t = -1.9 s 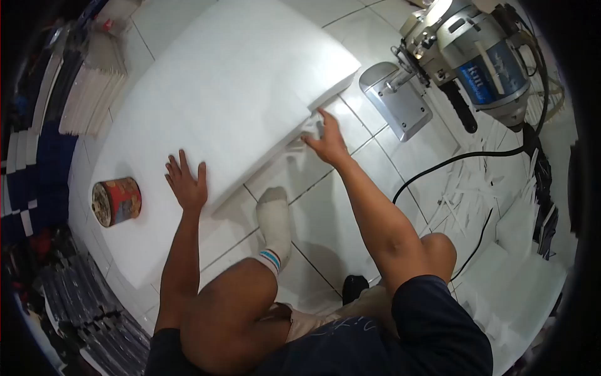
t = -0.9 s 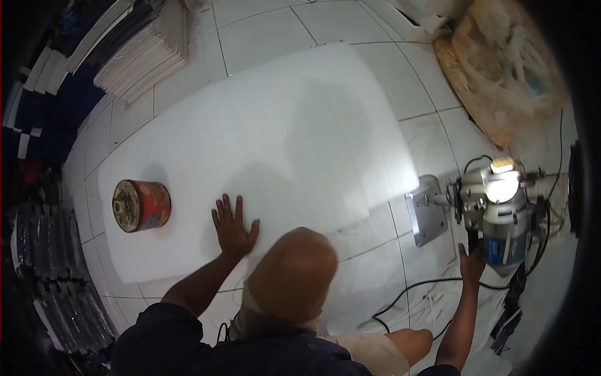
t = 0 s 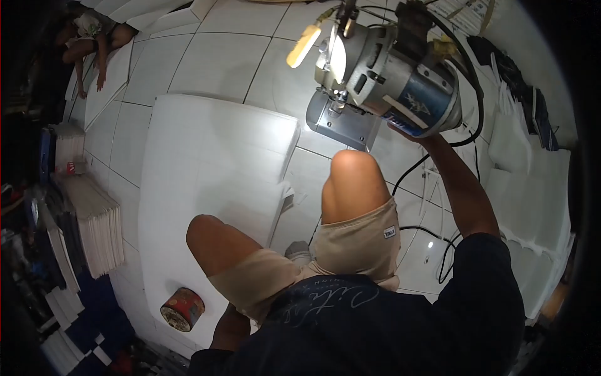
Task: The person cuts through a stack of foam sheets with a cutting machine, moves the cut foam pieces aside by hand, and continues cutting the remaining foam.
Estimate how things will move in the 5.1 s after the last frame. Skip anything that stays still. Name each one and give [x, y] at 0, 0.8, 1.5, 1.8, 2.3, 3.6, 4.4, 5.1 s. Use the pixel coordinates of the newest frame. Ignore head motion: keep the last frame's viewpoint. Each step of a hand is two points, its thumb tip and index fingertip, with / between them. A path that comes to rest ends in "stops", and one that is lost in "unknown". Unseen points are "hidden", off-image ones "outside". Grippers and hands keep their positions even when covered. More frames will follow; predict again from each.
electric cutting machine: [380, 80] [381, 85] [388, 88] [399, 87] [390, 109] [366, 104] [384, 90] [353, 67]
left hand: [237, 260]/[220, 260] [233, 264]/[220, 262] [179, 239]/[173, 235] [162, 148]/[149, 147] [237, 125]/[227, 100] [254, 130]/[240, 102] [249, 134]/[236, 104] unknown
right hand: [391, 126]/[391, 103] [398, 125]/[398, 105] [395, 124]/[393, 100] [393, 129]/[392, 112] [392, 141]/[394, 128] [357, 140]/[354, 123] [371, 133]/[364, 114] [337, 129]/[341, 101]

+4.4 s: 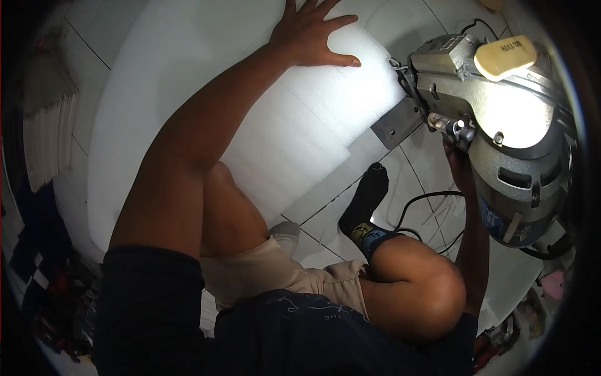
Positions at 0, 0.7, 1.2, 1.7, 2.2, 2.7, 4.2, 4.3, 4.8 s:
electric cutting machine: [493, 132] [506, 109] [504, 84] [487, 52] [488, 32] [514, 75] [484, 41] [484, 40] [477, 26]
right hand: [451, 147]/[457, 127] [447, 133]/[463, 110] [441, 118]/[452, 94] [429, 93]/[435, 84] [426, 81]/[434, 66] [454, 109]/[448, 89] [416, 91]/[420, 68] [420, 92]/[422, 71] [412, 80]/[428, 65]

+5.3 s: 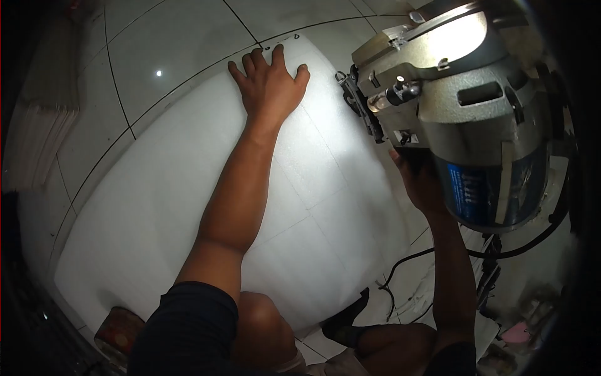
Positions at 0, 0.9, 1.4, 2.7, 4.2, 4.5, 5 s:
electric cutting machine: [451, 103] [452, 117] [449, 134] [445, 145] stops
bunch of white foam strips: hidden [399, 194] [399, 194] [399, 194] [405, 187] [441, 199] [445, 201]
left hand: [299, 69]/[274, 48] [331, 112]/[307, 86] [347, 143]/[325, 117] [325, 300]/[321, 262] [326, 298]/[315, 261] [326, 297]/[313, 262] [331, 301]/[315, 263]
right hand: [389, 156]/[405, 145] [391, 144]/[399, 142] [386, 146]/[403, 138] [410, 289]/[401, 284] [410, 218]/[410, 213] [446, 240]/[448, 241] [425, 263]/[436, 245]

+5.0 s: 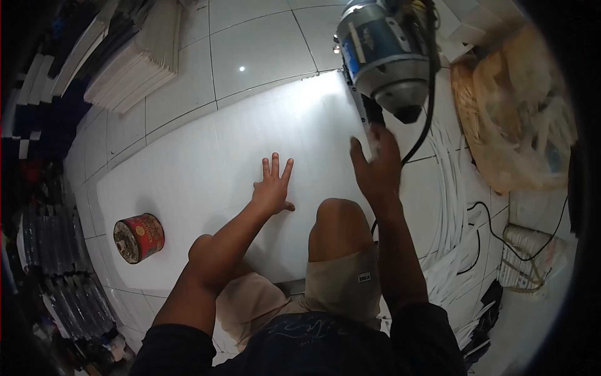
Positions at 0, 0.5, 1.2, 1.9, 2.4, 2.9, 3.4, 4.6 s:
electric cutting machine: [383, 58] [396, 52] [412, 49] [399, 45] [389, 43] hidden hidden [387, 51]
left hand: [292, 210]/[290, 160] [283, 122]/[269, 92] stops
right hand: [362, 142]/[378, 135] [369, 102]/[383, 98] [408, 88]/[402, 71] unknown

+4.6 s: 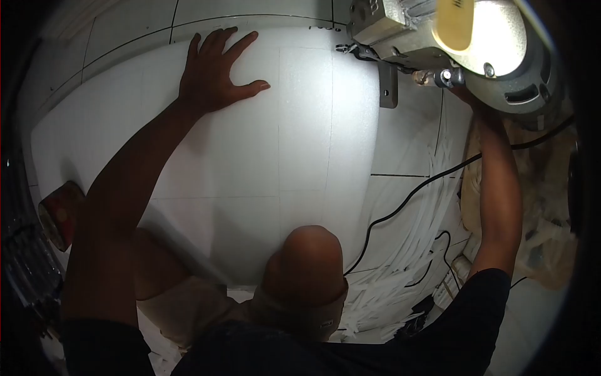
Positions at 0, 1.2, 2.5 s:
electric cutting machine: [451, 52] [445, 38] [429, 41]
left hand: [258, 83]/[254, 34] [297, 82]/[292, 31] [332, 86]/[312, 29]
right hand: [436, 69]/[444, 46] [430, 65]/[434, 42] [424, 62]/[427, 44]

